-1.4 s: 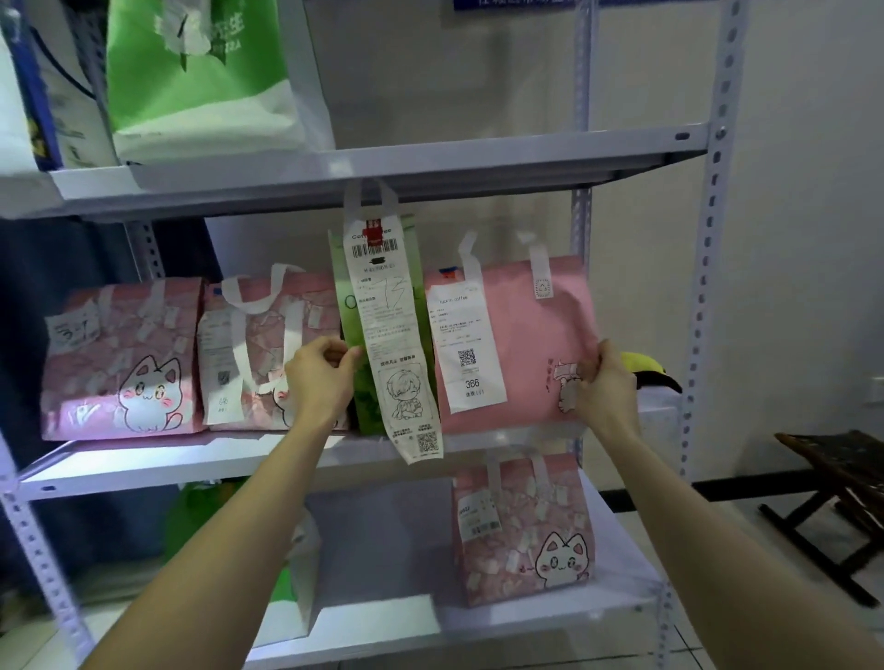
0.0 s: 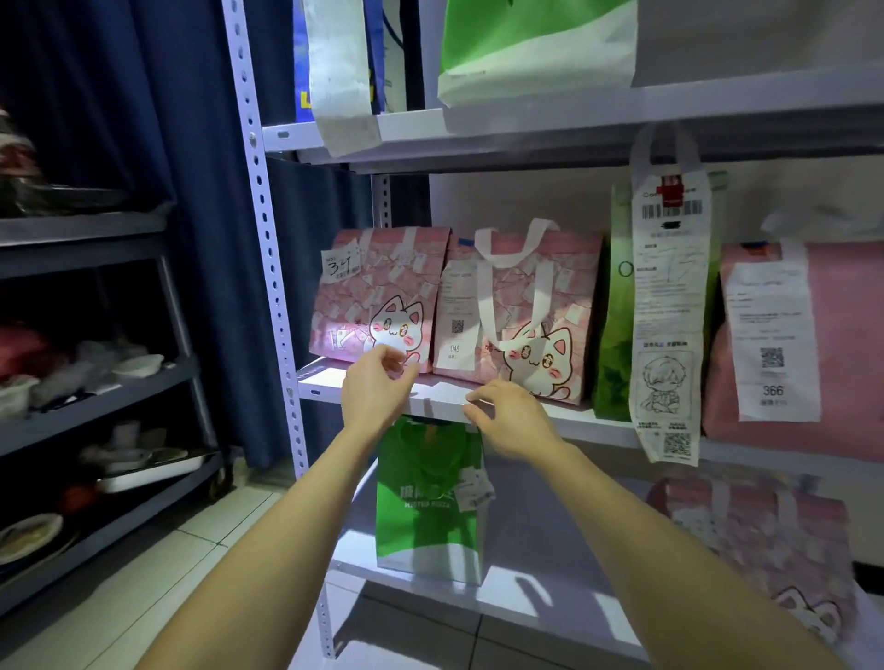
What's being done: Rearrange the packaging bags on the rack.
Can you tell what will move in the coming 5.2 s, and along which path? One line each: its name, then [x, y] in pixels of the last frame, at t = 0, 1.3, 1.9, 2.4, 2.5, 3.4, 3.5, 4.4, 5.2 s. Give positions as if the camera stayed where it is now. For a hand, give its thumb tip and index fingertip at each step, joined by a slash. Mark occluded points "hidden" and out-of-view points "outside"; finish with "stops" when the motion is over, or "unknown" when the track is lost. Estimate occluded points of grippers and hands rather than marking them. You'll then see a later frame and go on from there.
pink cat bag with handwritten label: [380, 297] [358, 325] [489, 283] [682, 95] outside outside outside outside outside
left hand: [415, 358]/[406, 357] [321, 366]/[325, 360] [354, 308]/[353, 305] [498, 181]/[535, 216] [552, 115]/[586, 157] [735, 46]/[672, 59] [751, 54]/[675, 62] [717, 131]/[681, 60] [485, 377]/[429, 327]
right hand: [468, 405]/[470, 397] [443, 384]/[459, 375] [577, 267]/[565, 255] outside outside outside outside outside [529, 388]/[589, 342]

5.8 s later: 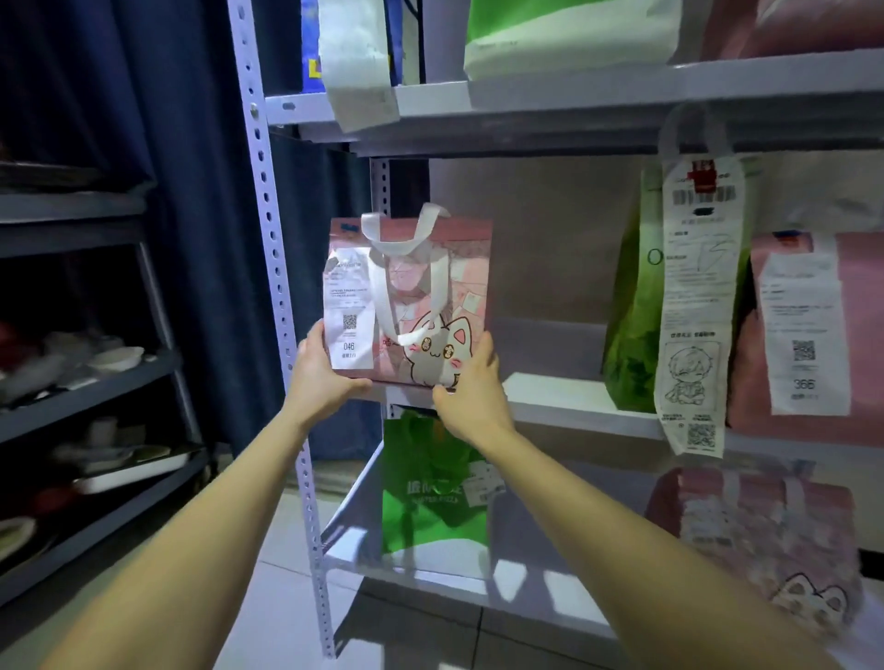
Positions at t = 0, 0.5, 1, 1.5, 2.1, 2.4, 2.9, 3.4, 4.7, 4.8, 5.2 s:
pink cat bag with receipt 046: [409, 301] [382, 303] stops
green tea bag with long receipt: [684, 290] [684, 290] [682, 288] [678, 288] [598, 282] [543, 286] [537, 378] stops
plain pink bag with receipt 366: [822, 338] [822, 338] [822, 338] [822, 338] [822, 338] [822, 338] [822, 338] [788, 328] [728, 315] stops
pink cat bag with small barcode label: [762, 550] [762, 550] [762, 550] [762, 550] [762, 550] [762, 550] [762, 550] [762, 550] [762, 550] [763, 551] [699, 596]
left hand: [370, 389]/[341, 328] [409, 343]/[383, 303] [634, 368]/[614, 363] [627, 357]/[599, 346] [575, 374]/[559, 333] [518, 389]/[503, 340] [624, 392]/[628, 360] [773, 387]/[712, 339] [682, 567]/[638, 521] [689, 568]/[652, 532] [608, 571]/[604, 558]
right hand: [441, 388]/[486, 330] [543, 373]/[564, 328] [683, 386]/[714, 340] [668, 408]/[718, 361] [609, 397]/[629, 360] [562, 406]/[579, 357] [839, 380]/[860, 363] [877, 397]/outside [802, 570]/[881, 564] [808, 578]/[848, 579] [784, 669]/outside

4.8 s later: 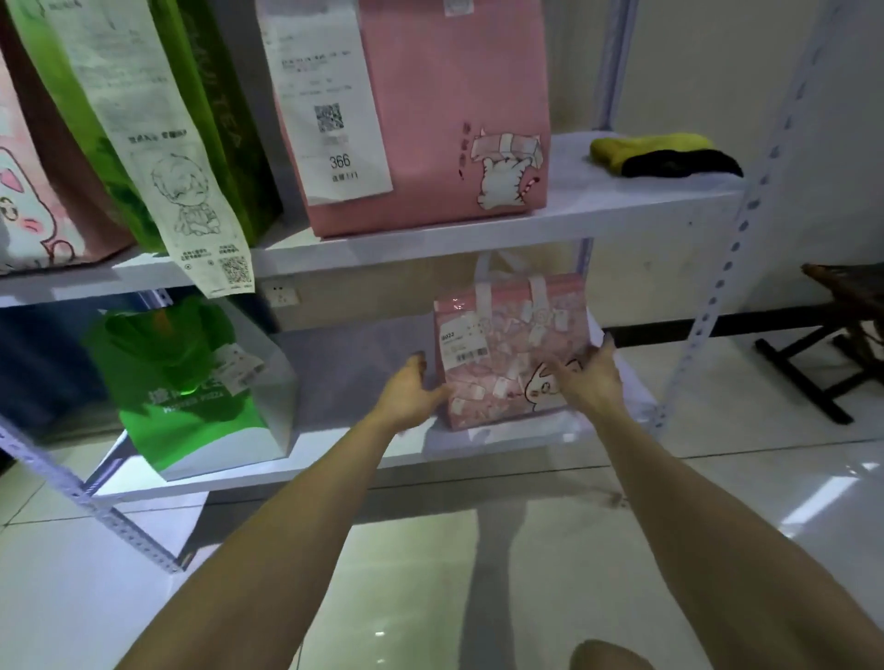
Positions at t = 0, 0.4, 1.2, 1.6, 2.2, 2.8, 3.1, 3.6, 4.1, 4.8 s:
pink cat bag with small barcode label: [514, 349] [451, 415] [165, 534] [46, 594] [182, 542] [244, 489] [183, 488] [202, 419] [164, 407] [149, 412]
green Mister Pizza bag: [191, 387] [191, 387] [191, 387] [168, 380] [371, 365] [407, 370] stops
left hand: [453, 384]/[430, 362] [380, 412]/[379, 401] [80, 505]/[83, 499] outside [126, 498]/[126, 495] [163, 471]/[168, 465] [109, 475]/[114, 470] [181, 472]/[148, 437] [171, 486]/[93, 450] [207, 442]/[171, 423]
right hand: [548, 360]/[583, 351] [519, 441]/[521, 449] [337, 433]/[335, 445] [256, 413]/[266, 403] [441, 404]/[441, 406] [414, 380]/[424, 401] [269, 504]/[282, 485] [277, 435]/[290, 419] [234, 454]/[243, 411] [293, 424]/[292, 413]

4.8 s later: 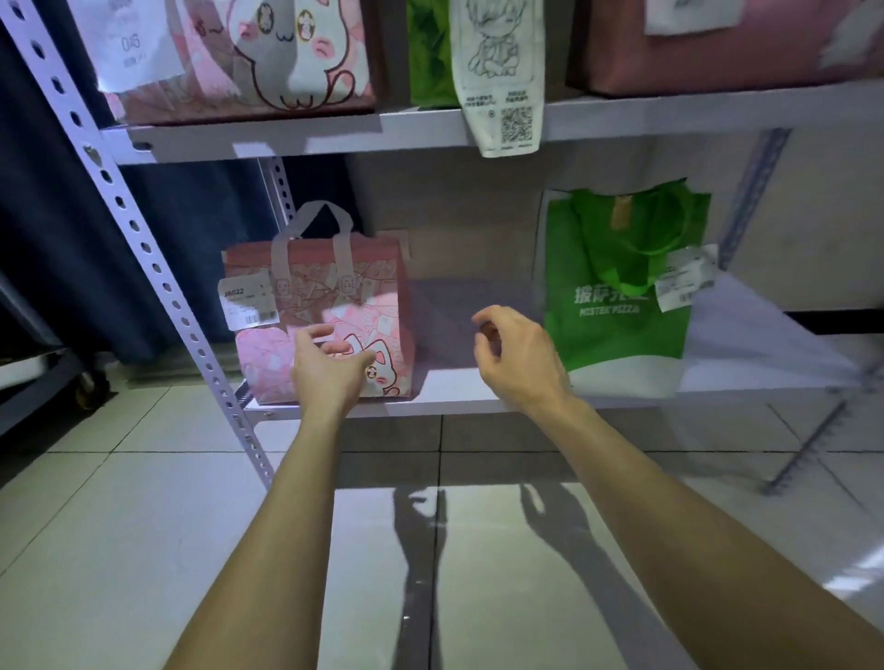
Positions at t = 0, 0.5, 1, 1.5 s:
green Mister Pizza bag: [622, 293] [622, 293] [528, 298] [524, 300]
left hand: [382, 356]/[345, 333] [570, 392]/[521, 334] [484, 401]/[469, 340] [476, 418]/[463, 360]
right hand: [486, 339]/[483, 329] [667, 376]/[713, 341] [560, 382]/[566, 342] [588, 378]/[606, 342]

